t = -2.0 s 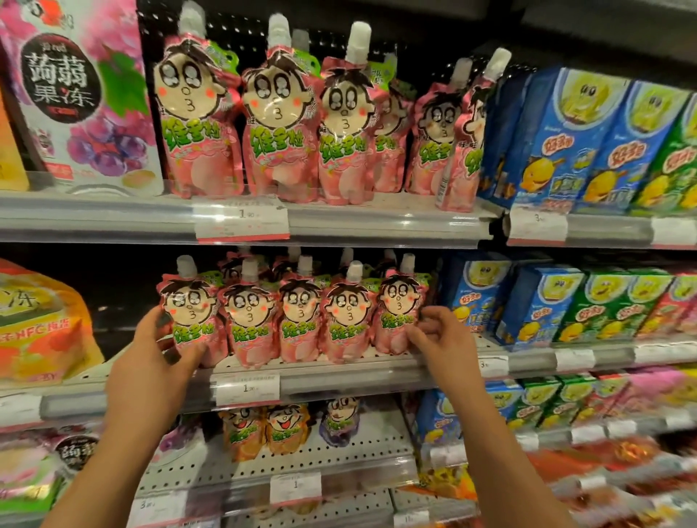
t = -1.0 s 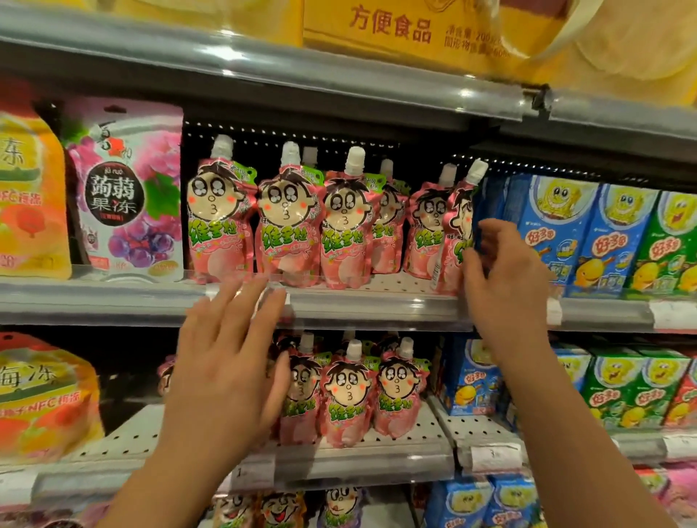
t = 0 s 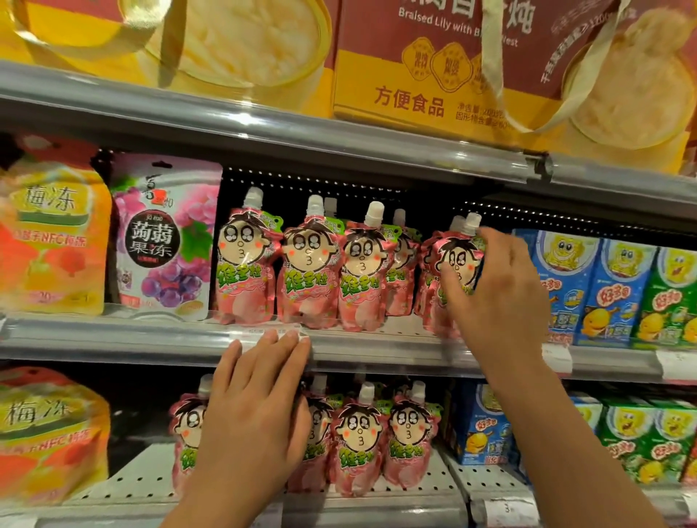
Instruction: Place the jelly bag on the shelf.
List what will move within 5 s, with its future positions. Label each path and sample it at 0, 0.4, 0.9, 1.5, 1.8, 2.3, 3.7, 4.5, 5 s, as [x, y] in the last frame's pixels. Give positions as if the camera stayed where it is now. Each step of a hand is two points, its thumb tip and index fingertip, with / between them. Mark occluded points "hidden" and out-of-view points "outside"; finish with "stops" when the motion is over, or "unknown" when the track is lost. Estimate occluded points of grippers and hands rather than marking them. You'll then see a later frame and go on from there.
pink spouted jelly pouch: [455, 278] [441, 290] stops
pink spouted jelly pouch: [364, 274] [363, 275] [399, 277] [396, 287] stops
pink spouted jelly pouch: [310, 270] [310, 270] [310, 270] [308, 269] [324, 269] [326, 276] stops
left hand: [301, 400]/[303, 345] [299, 400]/[302, 344] [298, 402]/[301, 347] [298, 406]/[303, 346] [298, 406]/[302, 346] [298, 405]/[301, 345] [214, 504]/[229, 461] outside outside
right hand: [445, 261]/[480, 232] [365, 229]/[376, 225] [407, 236]/[413, 221] [301, 232]/[315, 187] [328, 233]/[334, 198] [255, 217]/[266, 170] [328, 509]/[323, 492] outside/[318, 522] outside/[318, 525]

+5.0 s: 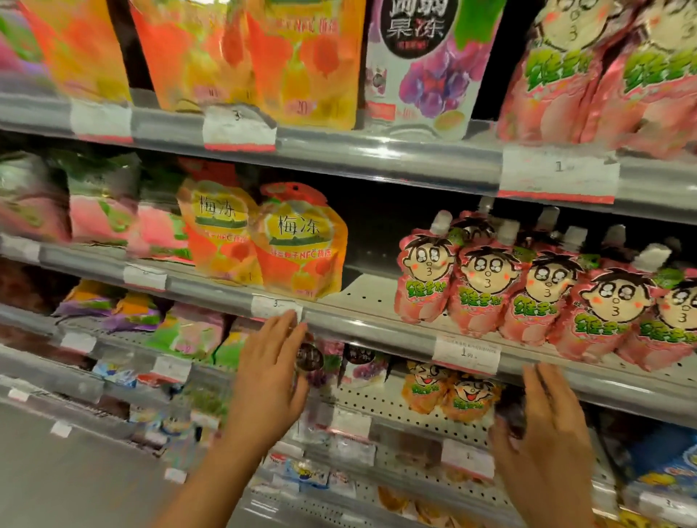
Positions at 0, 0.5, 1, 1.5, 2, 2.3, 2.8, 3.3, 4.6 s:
grape konjac jelly bag: [427, 54] [427, 54] [427, 54] outside outside [467, 223] [433, 399] [391, 389] [362, 373]
grape konjac jelly bag: [313, 361] [313, 361] [313, 361] [313, 361] [313, 361] [313, 361] [313, 361] [313, 361] [299, 357]
left hand: [301, 371]/[300, 324] [297, 313]/[309, 278] [316, 235]/[320, 167] [303, 231]/[311, 158] [306, 228]/[308, 152] [310, 227]/[311, 155] [269, 309]/[283, 284] [294, 356]/[274, 326] [273, 344]/[277, 345]
right hand: [501, 421]/[533, 372] [458, 355]/[475, 312] outside outside outside [551, 178]/[546, 180] [478, 392]/[471, 391] [416, 399]/[406, 399] [387, 368]/[382, 371]

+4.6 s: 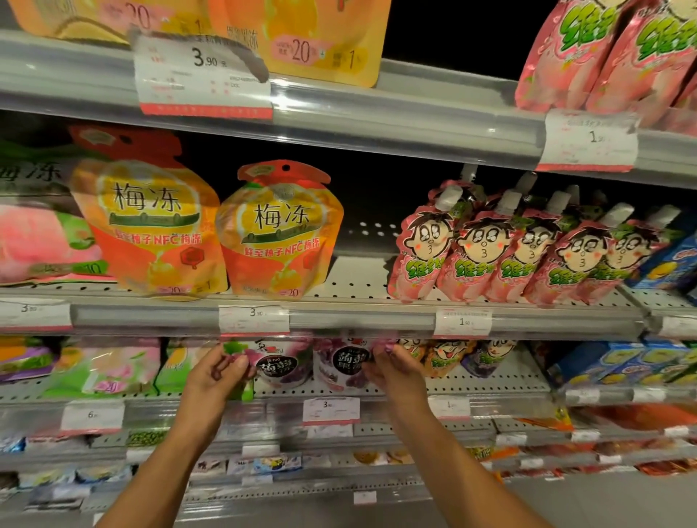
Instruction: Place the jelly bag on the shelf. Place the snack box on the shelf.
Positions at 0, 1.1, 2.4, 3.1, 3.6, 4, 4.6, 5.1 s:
left hand: [246, 358]/[250, 357] [261, 349]/[260, 352] [329, 407]/[332, 399] outside outside outside outside outside
right hand: [375, 351]/[372, 355] [367, 353]/[371, 356] [372, 408]/[372, 413] outside outside outside outside outside

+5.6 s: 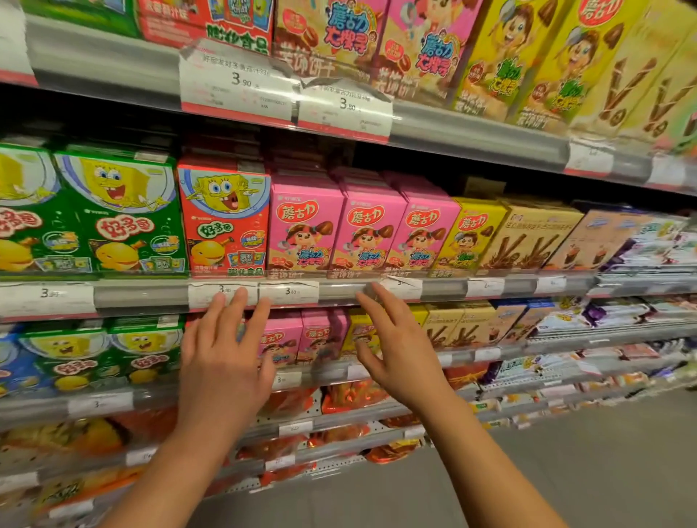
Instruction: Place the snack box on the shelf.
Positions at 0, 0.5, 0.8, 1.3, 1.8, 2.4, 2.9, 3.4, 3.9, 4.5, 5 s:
pink mushroom biscuit snack box: [423, 233] [414, 232] [412, 232] [414, 234] [435, 258] [389, 363] [372, 326] [388, 307] [419, 294] [446, 242] [433, 235]
left hand: [264, 355]/[258, 303] [273, 357]/[258, 302] [274, 360]/[260, 302] [272, 360]/[260, 302] [275, 355]/[262, 298] [256, 387]/[253, 354] [318, 242]/[330, 235] [398, 285]/[408, 236] [416, 279]/[414, 242] [327, 335]/[323, 316] [330, 332]/[331, 305]
right hand: [358, 338]/[361, 294] [410, 253]/[427, 203] [415, 250]/[430, 201] [435, 247]/[436, 217] [458, 264]/[460, 223] [422, 340]/[418, 327] [397, 293]/[407, 273] [402, 269]/[412, 245] [441, 284]/[439, 247] [472, 246]/[476, 211] [456, 232]/[453, 203]

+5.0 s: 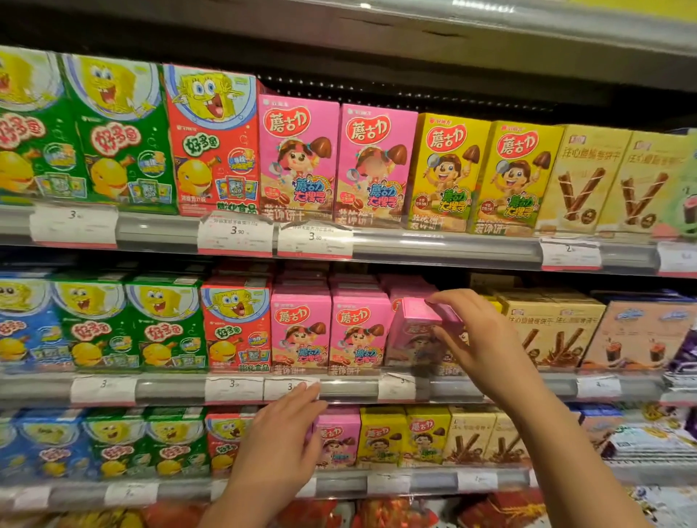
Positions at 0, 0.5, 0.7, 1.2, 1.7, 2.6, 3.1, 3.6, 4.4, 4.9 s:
left hand: [318, 431]/[328, 403] [316, 432]/[327, 403] [319, 433]/[330, 401] [325, 422]/[334, 388] [337, 367]/[333, 319] [346, 357]/[333, 318] [340, 309]/[335, 258] [272, 288]/[272, 240] [145, 300]/[147, 237] [150, 305]/[147, 241]
right hand: [436, 331]/[429, 304] [429, 330]/[424, 307] [428, 333]/[424, 301] [419, 345]/[418, 298] [470, 338]/[462, 300] [464, 346]/[466, 296] [495, 315]/[498, 267] [490, 313]/[502, 264] [382, 354]/[388, 308] [305, 336]/[311, 297]

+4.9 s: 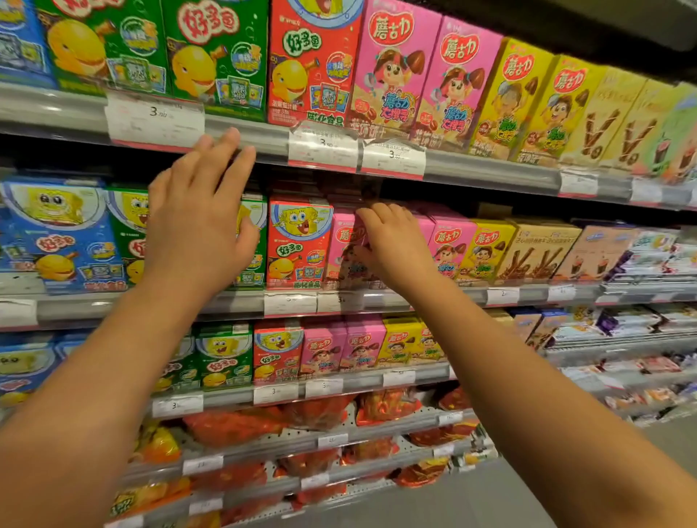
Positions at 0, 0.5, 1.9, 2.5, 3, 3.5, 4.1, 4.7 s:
left hand: [242, 216]/[242, 148] [253, 218]/[247, 149] [255, 215]/[253, 154] [149, 354]/[139, 309] [132, 369]/[143, 315] [118, 373]/[137, 311] outside outside
right hand: [361, 252]/[364, 217] [388, 247]/[383, 223] [388, 344]/[385, 301] [368, 338]/[376, 292] [287, 350]/[281, 301] [217, 361]/[221, 302] [156, 369]/[187, 310] outside

